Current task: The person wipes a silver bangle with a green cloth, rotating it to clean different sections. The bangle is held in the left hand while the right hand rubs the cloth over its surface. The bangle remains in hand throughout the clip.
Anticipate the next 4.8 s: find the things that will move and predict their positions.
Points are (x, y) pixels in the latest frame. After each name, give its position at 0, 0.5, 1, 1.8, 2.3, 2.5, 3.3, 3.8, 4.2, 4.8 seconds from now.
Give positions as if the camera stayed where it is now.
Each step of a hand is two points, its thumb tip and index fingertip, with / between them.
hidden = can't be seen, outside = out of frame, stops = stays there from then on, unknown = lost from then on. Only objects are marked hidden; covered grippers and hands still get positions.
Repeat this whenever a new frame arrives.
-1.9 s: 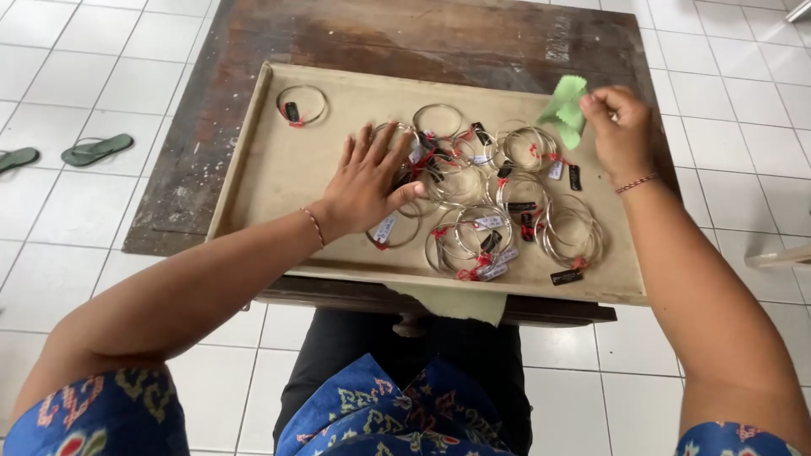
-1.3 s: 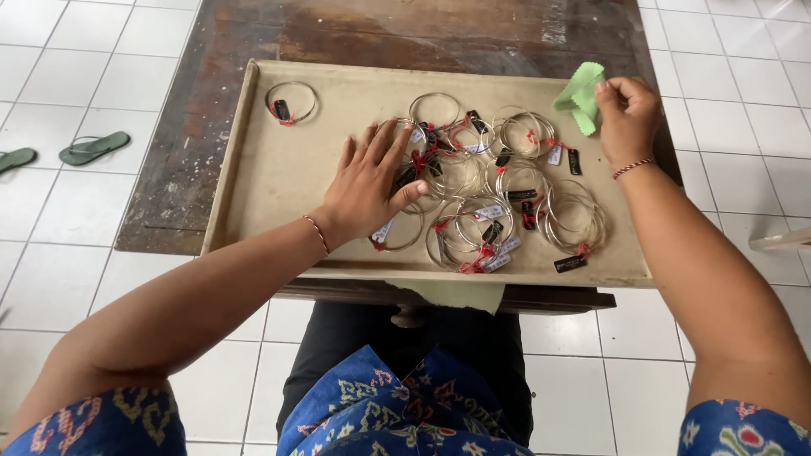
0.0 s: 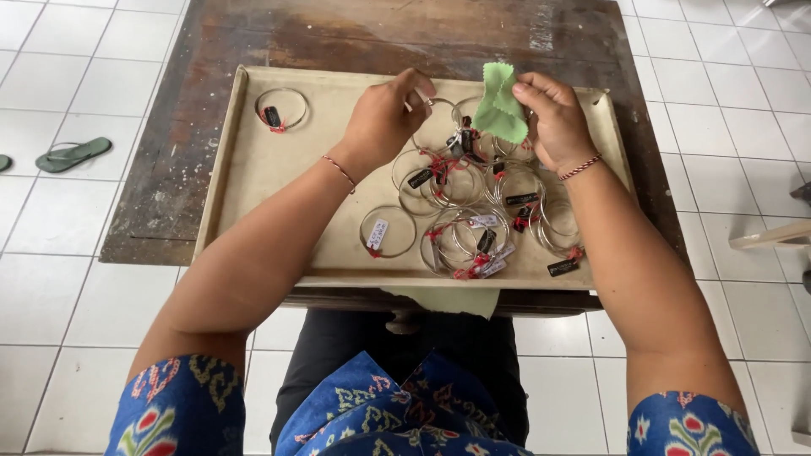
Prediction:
green polishing cloth: (499, 104) (504, 99) (504, 91) (484, 73) (497, 64) (495, 75) (485, 97) (492, 84) (493, 74) (479, 122)
silver bangle with red string and black tag: (435, 123) (452, 119) (442, 127) (441, 112) (451, 95) (433, 101) (430, 99) (413, 77) (461, 103) (460, 116)
left hand: (423, 109)/(428, 96) (447, 110)/(461, 99) (446, 120)/(462, 120) (443, 102)/(454, 97) (445, 79)/(459, 71) (419, 91)/(436, 78) (422, 78)/(427, 76) (405, 64)/(412, 57) (447, 96)/(462, 75) (452, 113)/(458, 95)
right hand: (517, 88)/(512, 92) (522, 86)/(514, 88) (528, 81)/(517, 81) (495, 67)/(497, 80) (513, 54)/(511, 67) (512, 57)/(509, 70) (501, 83)/(505, 97) (506, 70)/(507, 75) (515, 68)/(512, 68) (509, 93)/(484, 98)

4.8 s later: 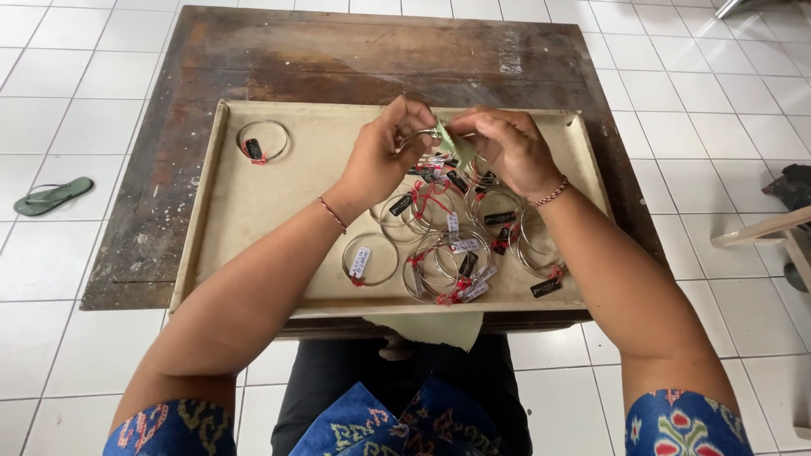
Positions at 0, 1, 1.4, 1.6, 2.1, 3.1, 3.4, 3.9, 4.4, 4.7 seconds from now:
green polishing cloth: (454, 144) (446, 158) (448, 159) (456, 153) (442, 165) (451, 150) (444, 156) (457, 152) stops
left hand: (427, 138)/(431, 121) (434, 129)/(434, 155) (431, 126)/(433, 151) (427, 119)/(421, 158) (437, 136)/(434, 159) (425, 121)/(417, 152) (436, 132)/(430, 154) (426, 122)/(424, 160) stops
right hand: (480, 116)/(456, 122) (442, 144)/(427, 149) (453, 145)/(420, 133) (454, 136)/(429, 123) (436, 146)/(423, 146) (448, 144)/(442, 143) (439, 149)/(423, 135) (453, 148)/(438, 140) (449, 152)/(431, 140) (456, 147)/(434, 137)

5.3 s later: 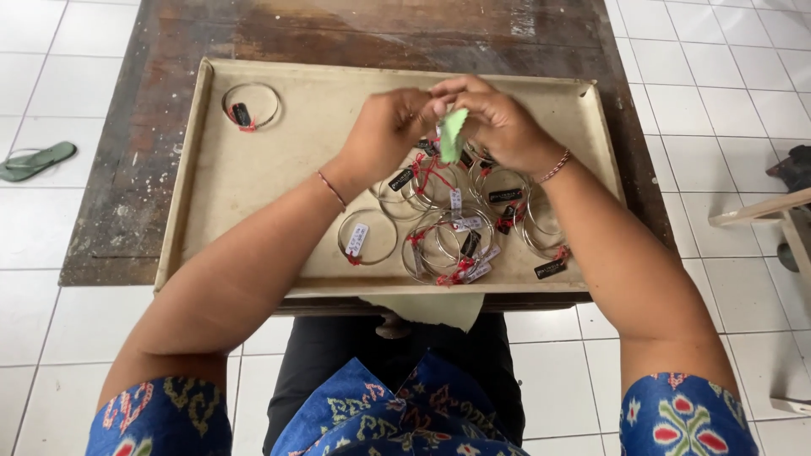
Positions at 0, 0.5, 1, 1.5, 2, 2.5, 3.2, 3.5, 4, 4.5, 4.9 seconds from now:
green polishing cloth: (451, 134) (446, 144) (456, 129) (464, 128) (454, 129) (447, 129) (435, 142) (447, 136) (441, 137) (446, 136) (450, 131)
silver bangle with red string and black tag: (438, 124) (435, 132) (437, 121) (446, 121) (439, 122) (435, 120) (423, 132) (425, 128) (428, 124) stops
left hand: (446, 108)/(437, 134) (445, 115)/(430, 140) (435, 92)/(434, 132) (438, 95)/(435, 136) (442, 100)/(429, 129) (444, 103)/(429, 130) (423, 112)/(414, 141) (419, 109)/(412, 137) (437, 110)/(420, 134) (436, 115)/(429, 138) (419, 95)/(420, 133)
right hand: (447, 125)/(433, 118) (441, 132)/(426, 120) (453, 121)/(438, 113) (461, 127)/(443, 109) (451, 120)/(434, 110) (447, 117)/(426, 109) (428, 135)/(431, 140) (440, 135)/(438, 131) (431, 126)/(435, 129) (440, 131)/(431, 129) (447, 123)/(425, 109)

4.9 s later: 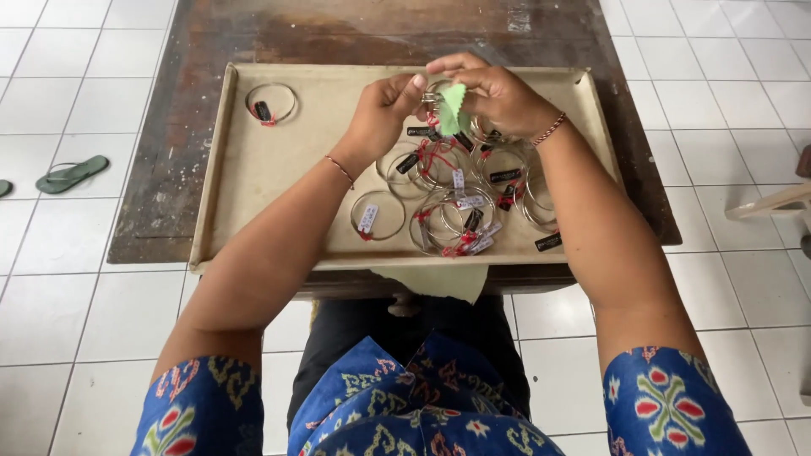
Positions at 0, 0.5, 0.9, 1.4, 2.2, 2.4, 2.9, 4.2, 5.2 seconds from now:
green polishing cloth: (451, 109) (462, 114) (459, 119) (460, 124) (456, 124) (464, 111) (453, 122) (456, 133) (453, 112)
silver bangle with red string and black tag: (433, 101) (442, 109) (440, 110) (445, 119) (442, 116) (438, 108) (437, 116) (440, 117) (426, 105)
left hand: (422, 77)/(425, 114) (437, 84)/(428, 126) (433, 85)/(430, 120) (447, 101)/(442, 135) (443, 104)/(436, 123) (423, 80)/(454, 87) (435, 88)/(421, 119) (436, 97)/(431, 127) (400, 60)/(409, 112)
right hand: (448, 102)/(429, 91) (459, 103)/(433, 97) (459, 106)/(448, 118) (454, 117)/(431, 110) (451, 112)/(435, 115) (465, 102)/(437, 91) (454, 112)/(437, 121) (439, 109)/(431, 128) (453, 103)/(419, 86)

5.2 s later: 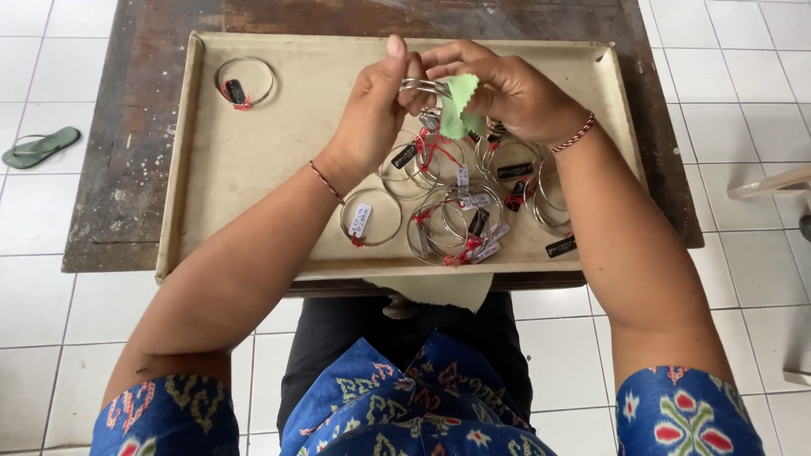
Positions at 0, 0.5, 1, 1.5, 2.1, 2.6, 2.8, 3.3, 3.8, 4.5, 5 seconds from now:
green polishing cloth: (460, 106) (459, 101) (457, 114) (446, 127) (441, 107) (447, 106) (447, 116) (463, 107) (455, 113) (452, 107) (454, 123)
silver bangle with red string and black tag: (427, 98) (434, 94) (436, 106) (431, 115) (426, 106) (428, 106) (426, 107) (435, 109) (435, 112) (430, 101) (433, 116)
left hand: (396, 42)/(406, 103) (420, 52)/(417, 97) (431, 70)/(408, 114) (436, 76)/(406, 114) (431, 66)/(409, 110) (429, 64)/(406, 114) (426, 63)/(405, 113) (423, 70)/(414, 120) (433, 75)/(402, 124) (416, 56)/(407, 104) (434, 82)/(410, 123)
right hand: (461, 98)/(419, 72) (461, 97)/(431, 75) (457, 108)/(433, 99) (442, 112)/(415, 100) (433, 92)/(437, 118) (436, 98)/(442, 112) (434, 110)/(454, 116) (452, 107)/(463, 102) (437, 104)/(463, 114) (445, 108)/(452, 106) (432, 97)/(472, 114)

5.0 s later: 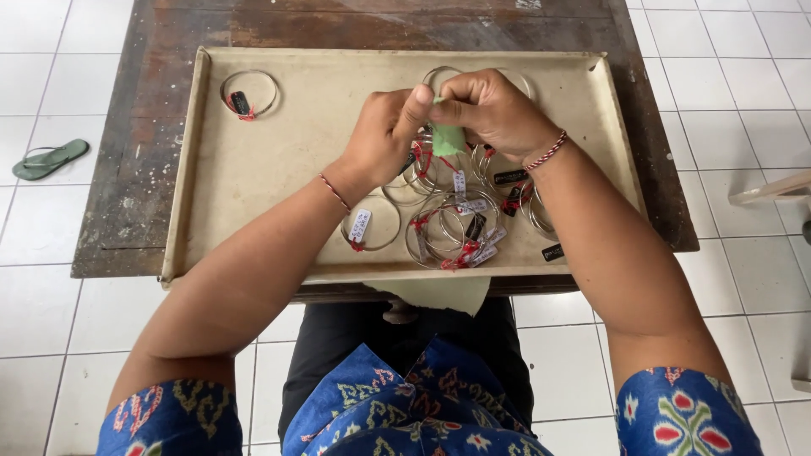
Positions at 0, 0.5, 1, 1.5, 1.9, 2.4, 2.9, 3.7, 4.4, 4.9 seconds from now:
green polishing cloth: (447, 130) (443, 123) (439, 128) (456, 124) (518, 78) (452, 117) (449, 131) (447, 130) (442, 111) (439, 128)
silver bangle with red string and black tag: (427, 124) (423, 120) (421, 128) (438, 116) (433, 113) (427, 109) (429, 127) (431, 124) (430, 119) (419, 103)
left hand: (426, 91)/(406, 131) (413, 79)/(398, 127) (423, 94)/(407, 133) (449, 84)/(412, 126) outside/(484, 69) (406, 61)/(418, 118) (424, 86)/(431, 126) (431, 88)/(427, 125) (422, 74)/(417, 112) (399, 58)/(409, 98)
right hand: (426, 106)/(464, 122) (433, 122)/(448, 126) (424, 120)/(453, 126) (440, 94)/(425, 119) (528, 69)/(508, 51) (446, 111)/(445, 112) (433, 113)/(447, 126) (431, 120)/(446, 123) (467, 119)/(437, 104) (442, 109)/(427, 106)

